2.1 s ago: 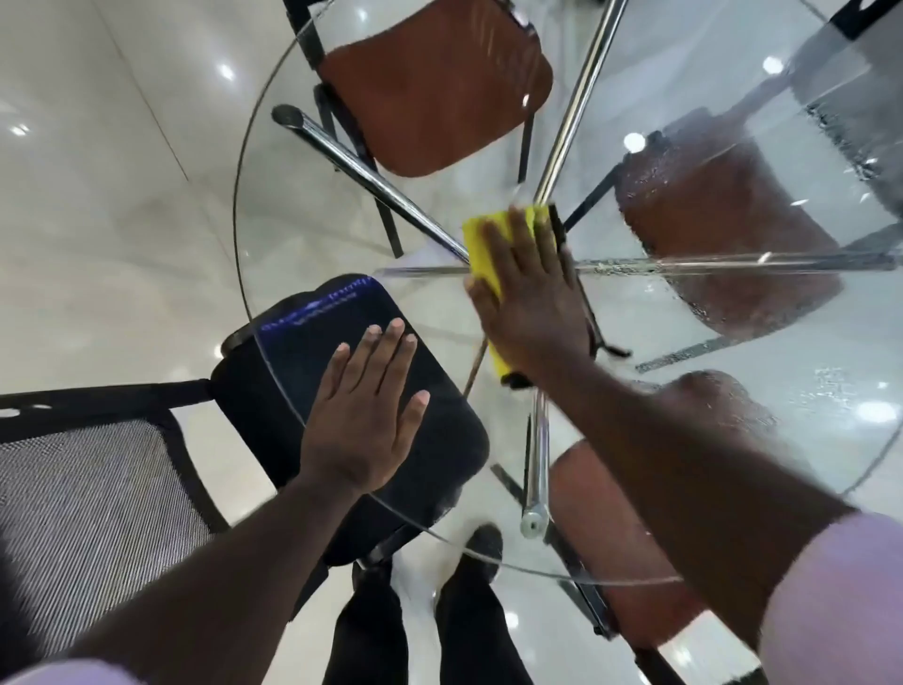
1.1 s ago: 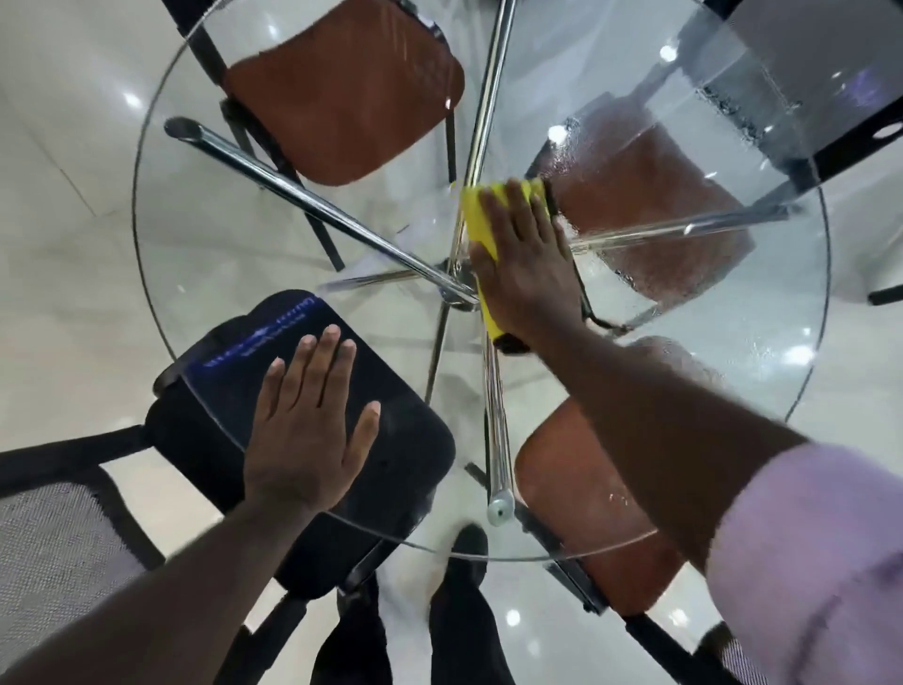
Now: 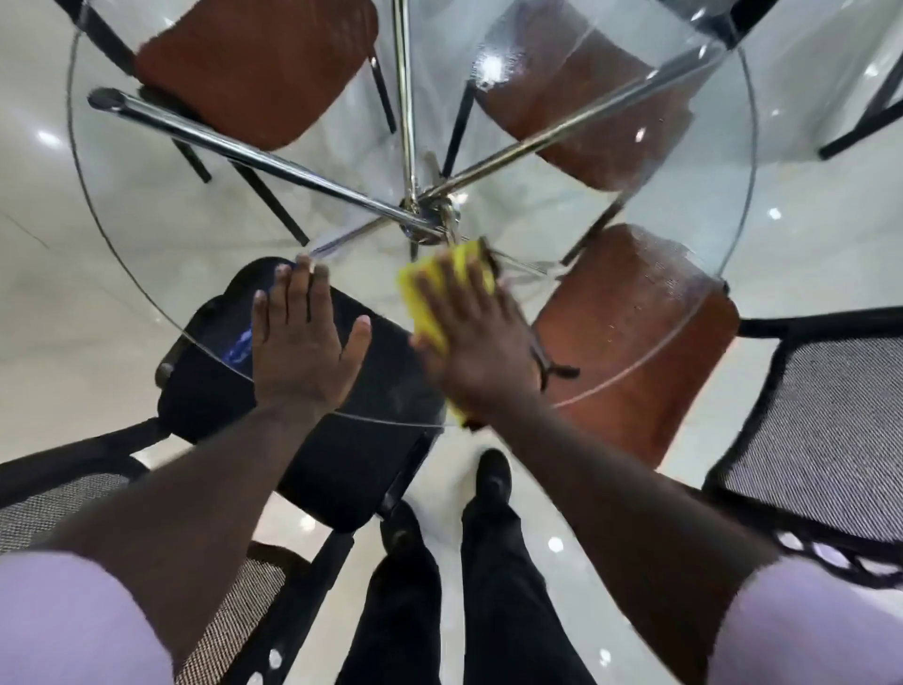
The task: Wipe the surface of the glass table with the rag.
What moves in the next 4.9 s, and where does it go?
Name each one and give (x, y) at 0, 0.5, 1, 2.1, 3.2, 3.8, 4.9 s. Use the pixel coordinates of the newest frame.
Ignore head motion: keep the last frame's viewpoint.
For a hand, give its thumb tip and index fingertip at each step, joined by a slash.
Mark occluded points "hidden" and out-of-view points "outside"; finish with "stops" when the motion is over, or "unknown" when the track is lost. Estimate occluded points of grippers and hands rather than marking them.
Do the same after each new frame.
yellow rag with black trim: (463, 325) (564, 338) (557, 246) (707, 178) (743, 98) (728, 141) (687, 138)
left hand: (362, 318)/(312, 266) (484, 279)/(466, 211) (491, 289)/(480, 225) (489, 291)/(481, 224) (571, 246)/(562, 188) (573, 246)/(564, 190) (471, 208)/(445, 159)
right hand: (432, 340)/(436, 279) (519, 337)/(523, 279) (534, 229)/(538, 179) (683, 146)/(695, 110) (710, 84)/(728, 42) (692, 115)/(707, 69) (649, 124)/(659, 76)

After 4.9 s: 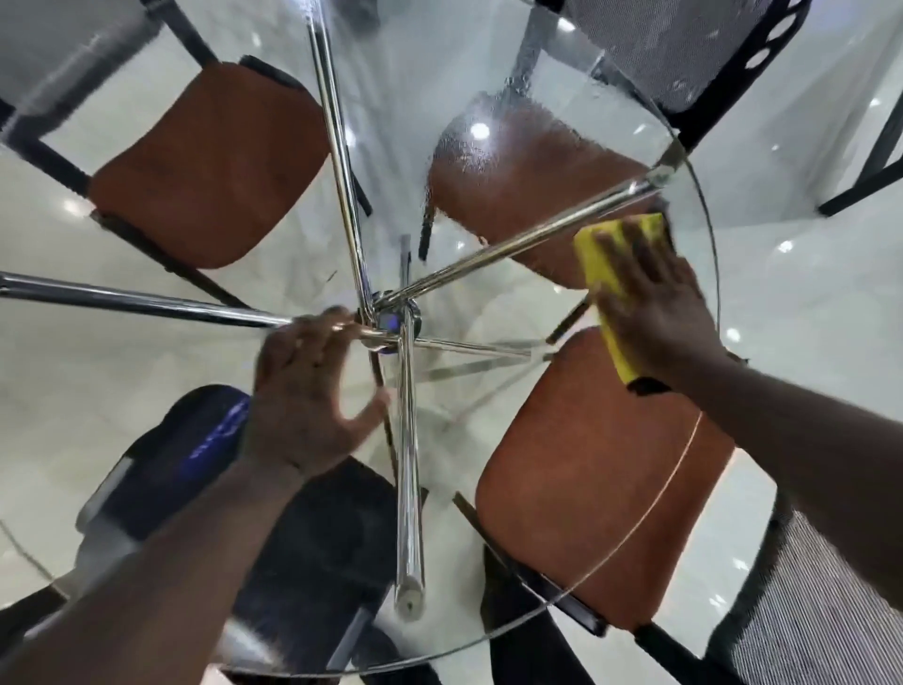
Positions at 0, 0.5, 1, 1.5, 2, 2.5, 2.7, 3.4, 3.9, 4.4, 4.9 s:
yellow rag with black trim: (635, 297) (454, 247) (371, 222) (490, 354) (583, 410) (646, 244) (698, 288) (634, 437) (510, 418) (372, 340) (312, 634)
left hand: (381, 389)/(353, 330) (364, 398)/(345, 328) (373, 398)/(348, 331) (372, 399)/(349, 332) (408, 395)/(387, 327) (512, 370)/(497, 305) (511, 370)/(497, 305) (515, 377)/(500, 315) (281, 545)/(243, 464) (224, 578)/(158, 497) outside/(132, 575)
right hand: (589, 281)/(597, 225) (434, 241)/(433, 185) (321, 223)/(309, 170) (473, 353)/(454, 304) (548, 410)/(532, 356) (636, 222)/(629, 185) (636, 278)/(648, 227) (582, 415)/(604, 353) (434, 413)/(454, 348) (312, 328)/(335, 275) (267, 619)/(276, 542)

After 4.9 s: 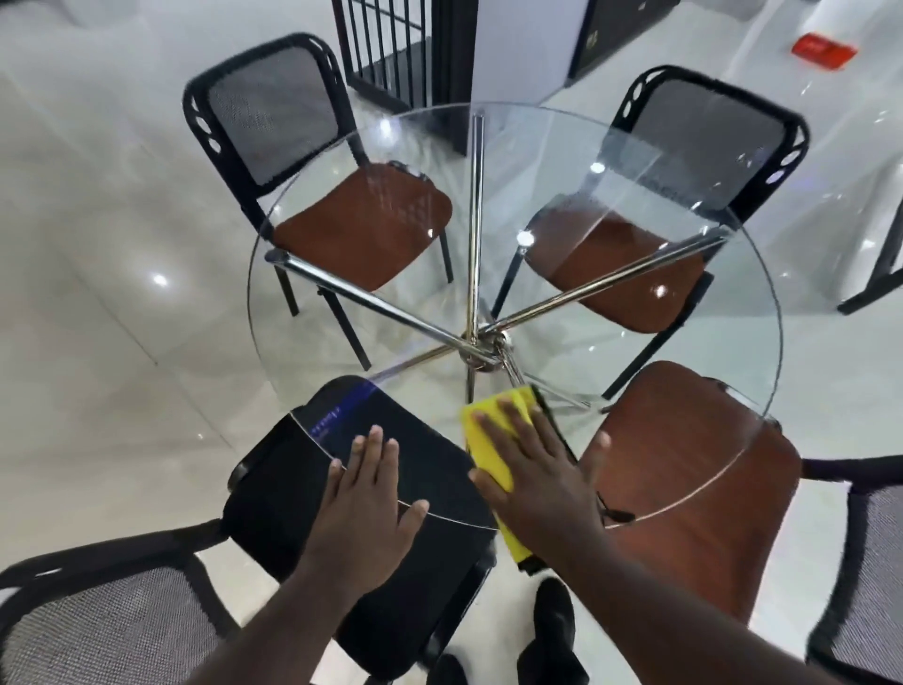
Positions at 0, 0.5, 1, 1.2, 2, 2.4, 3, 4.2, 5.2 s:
yellow rag with black trim: (519, 473) (740, 530) outside hidden outside outside outside (706, 225) (650, 209)
left hand: (428, 491)/(388, 428) (590, 456)/(558, 398) outside unknown
right hand: (484, 464)/(497, 406) (708, 503)/(712, 440) unknown

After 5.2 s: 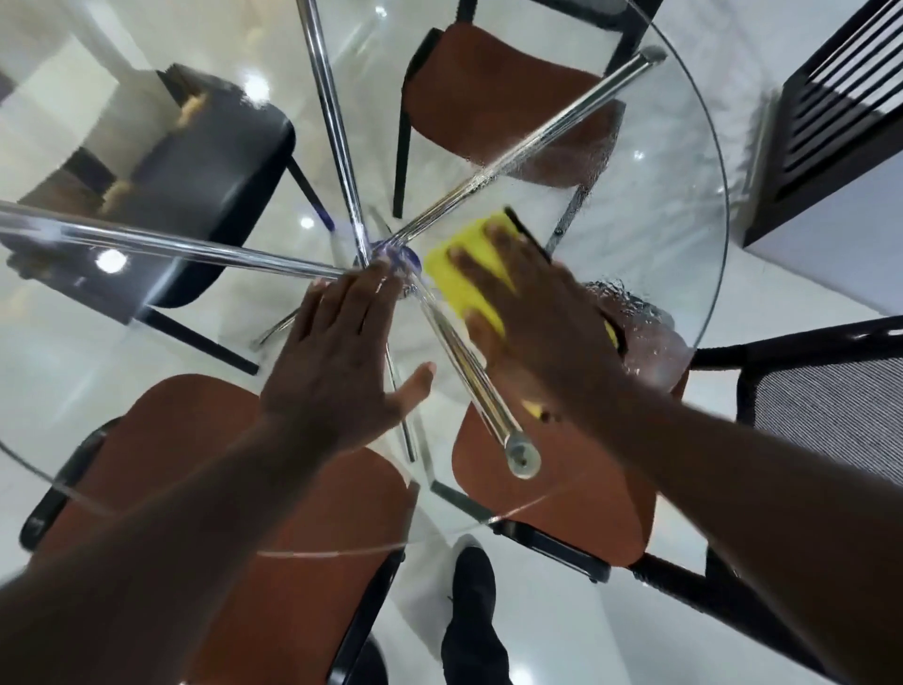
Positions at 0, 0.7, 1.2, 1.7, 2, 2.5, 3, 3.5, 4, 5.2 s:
yellow rag with black trim: (515, 304) (541, 186) (584, 204) (659, 322) (608, 289) (654, 194) (635, 141) (662, 156) (617, 170) outside
left hand: (422, 368)/(391, 280) (423, 367)/(396, 284) (428, 370)/(401, 285) (426, 371)/(398, 287) (434, 367)/(405, 291) (499, 270)/(491, 217) (496, 274)/(485, 220) (496, 272)/(483, 218) (501, 275)/(487, 227) (564, 165)/(529, 111)
right hand: (467, 283)/(459, 220) (499, 173)/(514, 117) (536, 214)/(553, 158) (613, 296)/(656, 252) (592, 279)/(597, 221) (623, 185)/(613, 137) (628, 130)/(625, 90) (650, 122)/(659, 90) (601, 155)/(598, 109) outside

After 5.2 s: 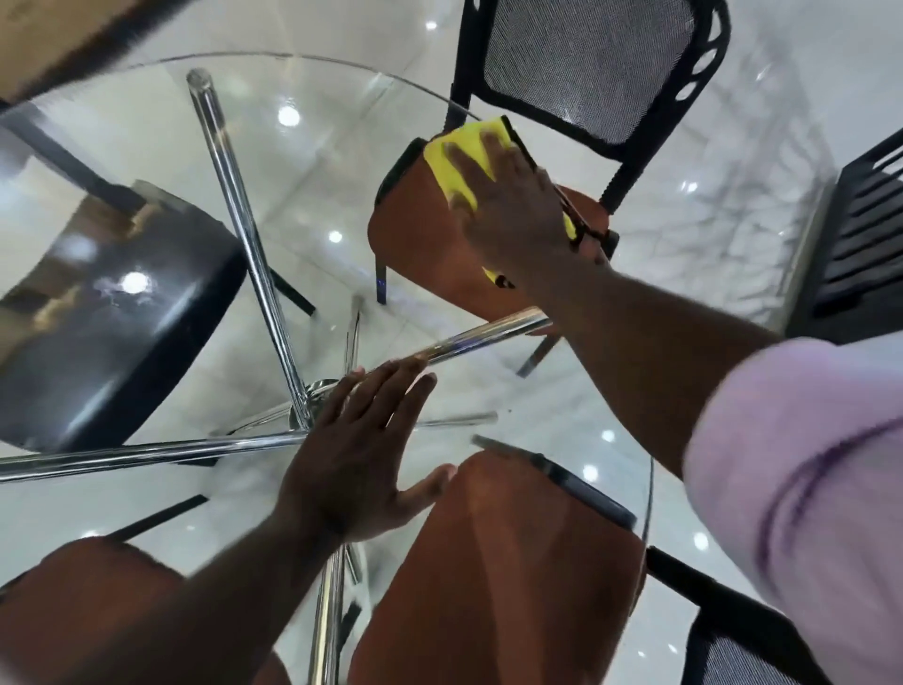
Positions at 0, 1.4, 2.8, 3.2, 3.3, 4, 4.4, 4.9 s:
yellow rag with black trim: (494, 198) (542, 417) hidden outside outside outside outside outside
right hand: (460, 198)/(456, 149) (513, 426)/(512, 369) unknown

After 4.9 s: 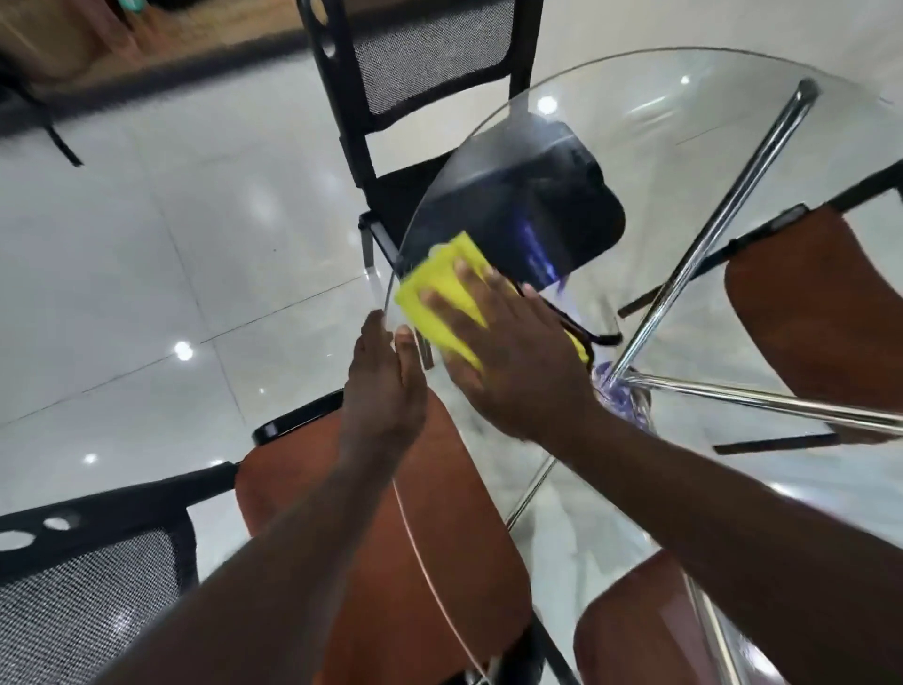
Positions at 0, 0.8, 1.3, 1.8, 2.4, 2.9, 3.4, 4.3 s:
yellow rag with black trim: (483, 314) (605, 278) (778, 562) outside hidden hidden hidden outside
left hand: (406, 329)/(385, 311) (396, 368)/(401, 383) (548, 627)/(490, 551) outside unknown
right hand: (448, 350)/(433, 293) (564, 270)/(580, 226) (728, 566)/(734, 499) outside unknown

